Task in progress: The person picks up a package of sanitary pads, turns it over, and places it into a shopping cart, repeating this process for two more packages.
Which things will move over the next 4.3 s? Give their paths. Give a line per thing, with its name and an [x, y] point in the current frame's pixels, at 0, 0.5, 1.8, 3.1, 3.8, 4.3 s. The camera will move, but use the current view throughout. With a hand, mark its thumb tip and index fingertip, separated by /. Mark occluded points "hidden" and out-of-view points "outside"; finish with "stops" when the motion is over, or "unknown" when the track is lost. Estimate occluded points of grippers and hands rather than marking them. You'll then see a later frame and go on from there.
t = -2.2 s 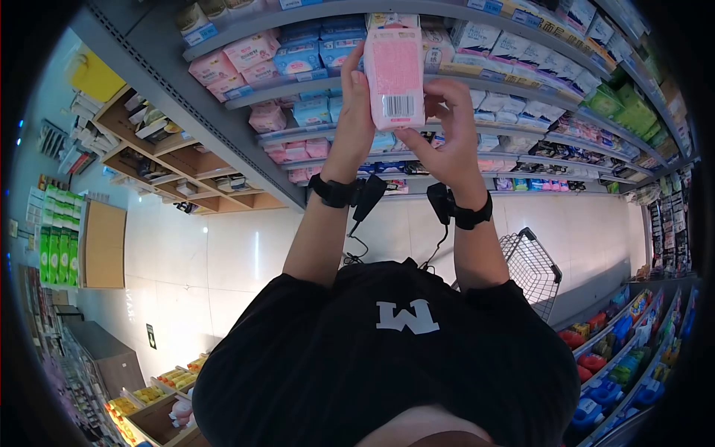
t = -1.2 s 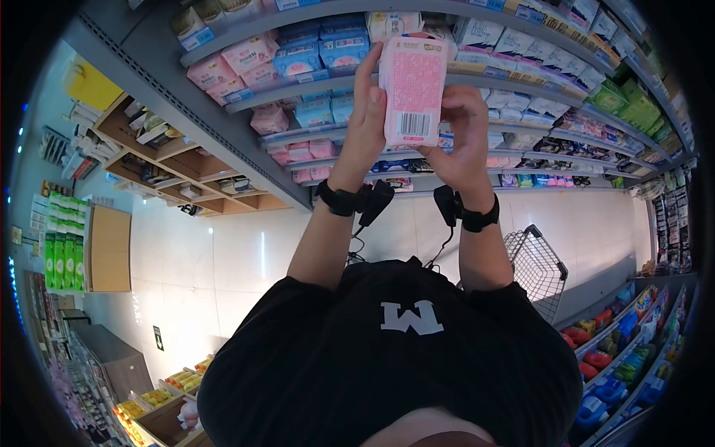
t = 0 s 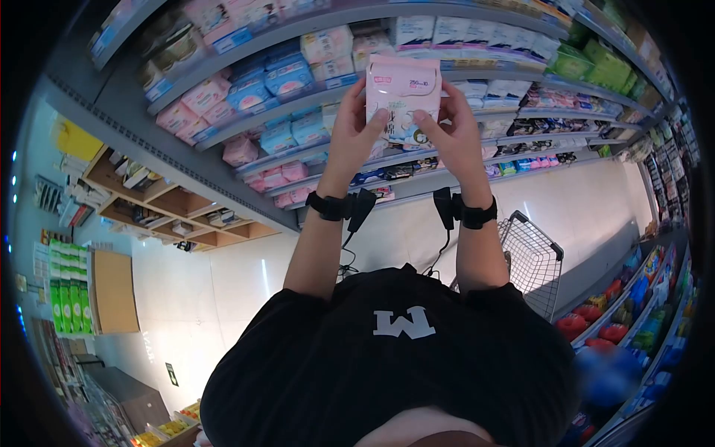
small pink sanitary pad package: [403, 101] [498, 113] [548, 296] [512, 303] stops
left hand: [384, 108]/[367, 79] [489, 119]/[474, 84] [545, 290]/[545, 284] [517, 288]/[514, 290] [423, 210]/[419, 211] [320, 258]/[317, 263]
right hand: [419, 115]/[433, 86] [504, 131]/[515, 113] [545, 297]/[541, 298] [491, 299]/[487, 299] [480, 271]/[486, 275] [478, 288]/[481, 287]

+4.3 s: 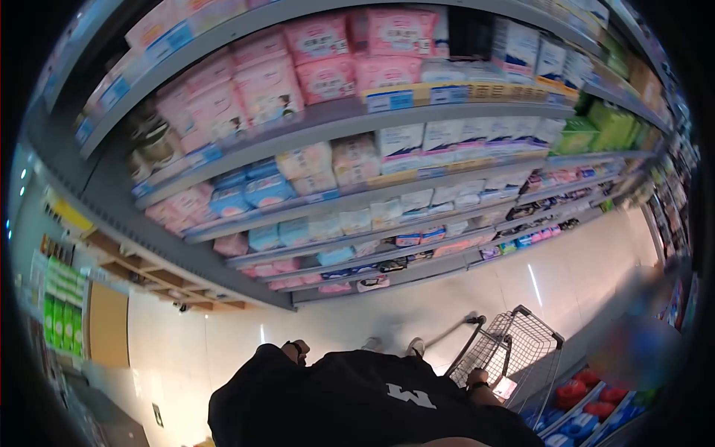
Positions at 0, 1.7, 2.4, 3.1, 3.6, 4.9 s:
pink sanitary pad package: [219, 115] [219, 115] [220, 111] [182, 131] [270, 224] [353, 243]
left hand: [307, 349]/[304, 354] [265, 296]/[265, 290] [204, 129]/[185, 114] [168, 170]/[154, 152] [234, 235]/[233, 209] [312, 264]/[297, 226]
right hand: [467, 379]/[471, 378] [450, 296]/[450, 294] [227, 118]/[233, 91] [184, 158]/[185, 108] [272, 235]/[286, 201] [378, 256]/[384, 212]

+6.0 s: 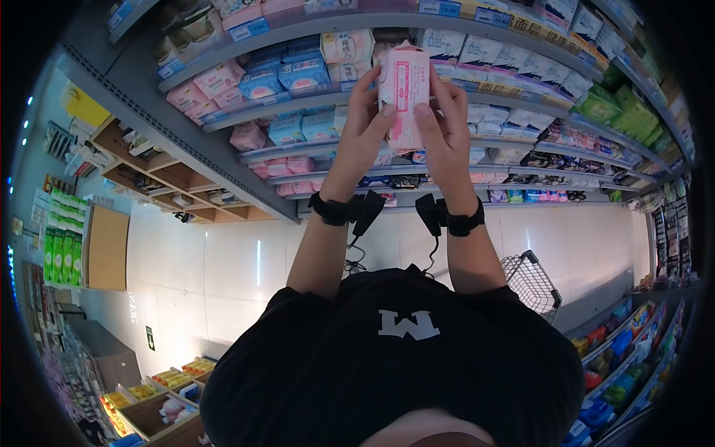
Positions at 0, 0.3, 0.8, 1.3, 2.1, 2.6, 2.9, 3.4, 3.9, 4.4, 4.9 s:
pink sanitary pad package: [406, 97] [389, 101] [403, 108] [411, 110] [418, 117] [420, 119] [419, 120] [412, 115] [415, 119] [434, 124] [432, 110]
left hand: [393, 105]/[376, 71] [388, 107]/[358, 77] [347, 93]/[351, 73] [357, 98]/[373, 81] [366, 101]/[383, 89] [371, 104]/[383, 90] [368, 104]/[382, 92] [356, 103]/[379, 93] [362, 106]/[377, 93] [379, 102]/[386, 84] [416, 111]/[392, 79]
right hand: [421, 108]/[431, 71] [410, 120]/[421, 77] [432, 128]/[432, 91] [441, 126]/[440, 88] [446, 134]/[447, 95] [447, 134]/[449, 97] [446, 136]/[449, 97] [442, 135]/[446, 94] [445, 136]/[448, 95] [447, 147]/[464, 104] [480, 137]/[481, 109]

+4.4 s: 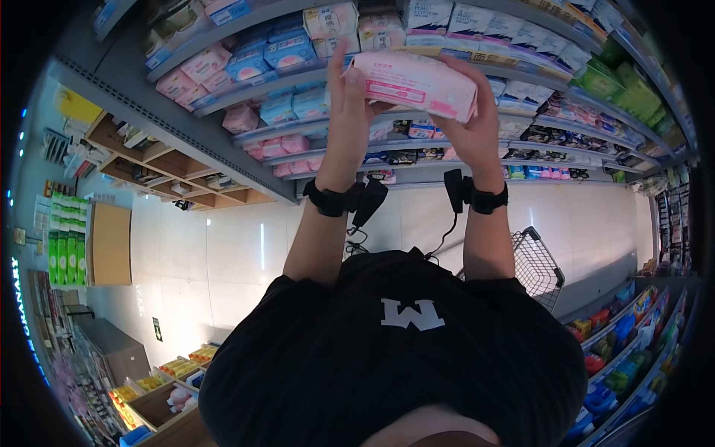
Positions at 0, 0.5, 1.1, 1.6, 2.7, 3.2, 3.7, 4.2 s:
pink sanitary pad package: [414, 86] [412, 72] [432, 89] [470, 81] [454, 97] [443, 94] [438, 91] [447, 57]
left hand: [352, 65]/[363, 50] [393, 73]/[370, 46] [407, 84]/[389, 49] [470, 143]/[457, 73] [425, 83]/[404, 56] [414, 82]/[394, 55] [410, 78]/[391, 52] [433, 84]/[409, 56]
right hand: [431, 110]/[446, 64] [465, 98]/[464, 69] unknown

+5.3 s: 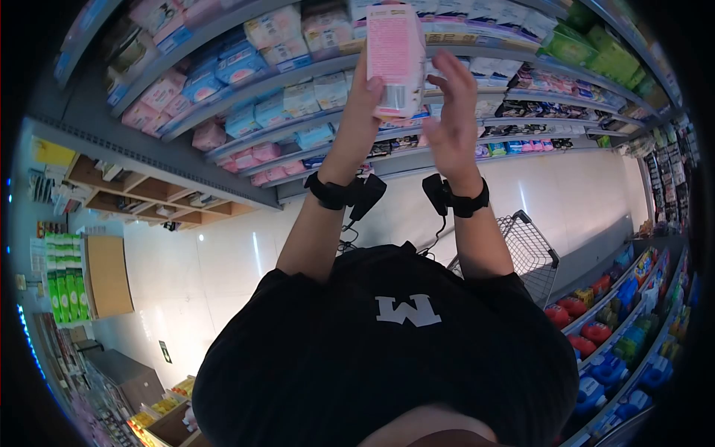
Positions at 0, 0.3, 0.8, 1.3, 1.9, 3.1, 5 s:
pink sanitary pad package: [395, 61] [509, 86] [536, 113] [557, 222] [530, 281] [530, 283] hidden
left hand: [380, 77]/[383, 47] [470, 78]/[476, 68] [527, 108]/[527, 94] [560, 214]/[563, 211] [531, 275]/[529, 272] [511, 224]/[508, 224] [272, 203]/[276, 202]
right hand: [423, 109]/[444, 61] [523, 102]/[508, 84] [547, 127]/[541, 122] [559, 233]/[551, 230] [530, 282]/[524, 280] [505, 260]/[495, 263] [467, 230]/[478, 229]

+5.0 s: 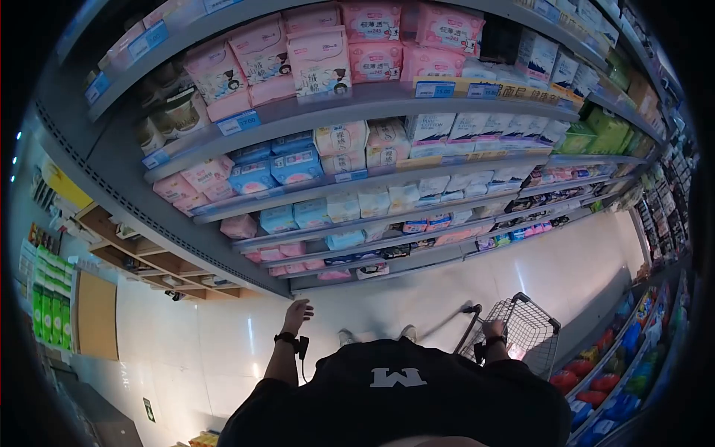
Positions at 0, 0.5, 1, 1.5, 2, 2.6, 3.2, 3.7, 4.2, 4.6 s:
pink sanitary pad package: [320, 64] [320, 64] [321, 60] [328, 46] [320, 125] [394, 180] [409, 194] [396, 198] [401, 210] [414, 224]
left hand: [304, 304]/[308, 302] [288, 180]/[286, 170] [303, 72]/[292, 66] [306, 79]/[285, 48] [287, 154]/[272, 115] [371, 217]/[350, 170] [393, 229]/[370, 182] [367, 217]/[372, 185] [398, 234]/[341, 182] [411, 250]/[388, 209]
right hand: [485, 323]/[494, 321] [419, 133]/[417, 122] [337, 72]/[353, 66] [344, 72]/[358, 42] [334, 138]/[352, 100] [423, 196]/[431, 159] [442, 211]/[450, 170] [400, 252]/[424, 189] [417, 246]/[429, 202] [437, 248]/[442, 208]

